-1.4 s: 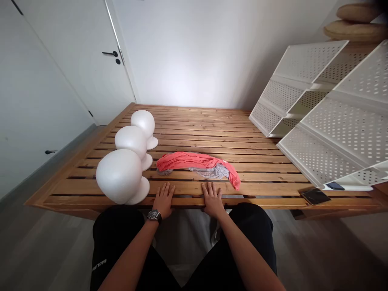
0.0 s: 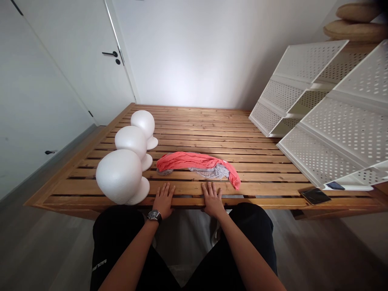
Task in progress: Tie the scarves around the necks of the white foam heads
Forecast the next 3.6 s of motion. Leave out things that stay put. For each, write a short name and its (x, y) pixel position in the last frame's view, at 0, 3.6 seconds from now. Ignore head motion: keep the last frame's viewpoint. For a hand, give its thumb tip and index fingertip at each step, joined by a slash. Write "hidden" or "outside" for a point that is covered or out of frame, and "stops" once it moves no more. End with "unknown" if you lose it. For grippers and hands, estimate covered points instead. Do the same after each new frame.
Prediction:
white foam head: (121, 176) (187, 170)
coral pink scarf: (197, 161) (210, 162)
left hand: (173, 208)/(175, 186) (167, 166)/(163, 157)
right hand: (203, 208)/(203, 185) (188, 196)/(192, 178)

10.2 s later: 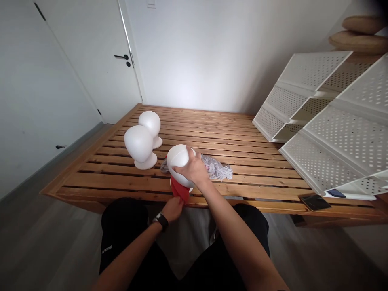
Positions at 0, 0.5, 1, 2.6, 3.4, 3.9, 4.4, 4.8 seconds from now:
white foam head: (181, 165) (180, 166) (186, 165) (248, 135) stops
white foam head: (139, 145) (139, 145) (139, 145) (139, 145) (139, 145) (140, 144) (159, 154) (190, 170)
coral pink scarf: (180, 190) (186, 196) (193, 202) (246, 153) stops
right hand: (173, 169)/(187, 146) (171, 165)/(189, 148) (179, 168)/(198, 148) (247, 129)/(263, 124) (234, 207)/(235, 203) (220, 205)/(220, 203) (219, 203)/(217, 202) (218, 207)/(215, 205)

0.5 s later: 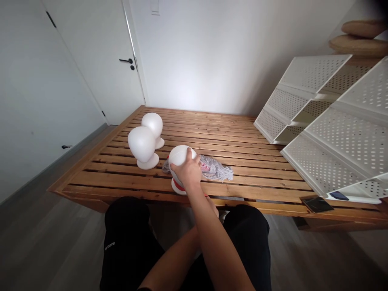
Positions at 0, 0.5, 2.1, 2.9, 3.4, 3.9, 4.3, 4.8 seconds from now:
white foam head: (181, 166) (186, 165) (249, 136) stops
white foam head: (142, 146) (142, 146) (142, 146) (142, 146) (142, 145) (160, 154) (191, 170) (191, 169)
coral pink scarf: (187, 196) (193, 202) (247, 154) stops
right hand: (172, 165)/(190, 148) (180, 167)/(199, 149) (248, 131)/(263, 126) (234, 206)/(235, 202) (220, 205)/(220, 202) (219, 203)/(217, 202) (218, 206)/(216, 205) (217, 209)/(215, 206)

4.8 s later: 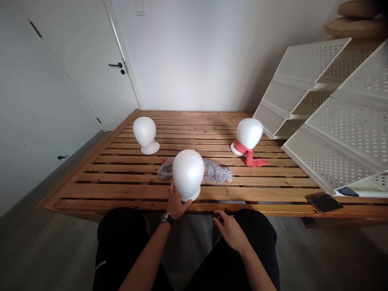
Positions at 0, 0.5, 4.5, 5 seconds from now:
grey scarf: (210, 171) (209, 171) (206, 203) (205, 203)
left hand: (189, 200)/(179, 184) (167, 170)/(161, 170) (190, 205)/(193, 203) (195, 202)/(198, 196)
right hand: (216, 218)/(214, 214) (215, 220)/(212, 218) (194, 193)/(193, 194) (193, 204)/(197, 198)

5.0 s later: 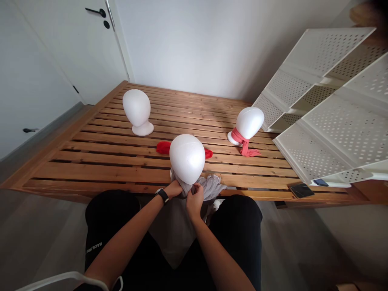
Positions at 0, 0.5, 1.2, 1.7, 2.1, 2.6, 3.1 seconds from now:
grey scarf: (200, 188) (199, 189) (185, 190) (180, 189) (175, 183) (166, 182) (161, 180)
left hand: (191, 187)/(194, 181) (190, 187)/(192, 184) (169, 181)/(172, 176) (166, 176)/(164, 175) (157, 171)/(158, 169) (152, 169)/(146, 172) (146, 167)/(149, 167)
right hand: (189, 188)/(193, 183) (183, 194)/(183, 194) (203, 189)/(201, 188) (202, 186)/(199, 184) stops

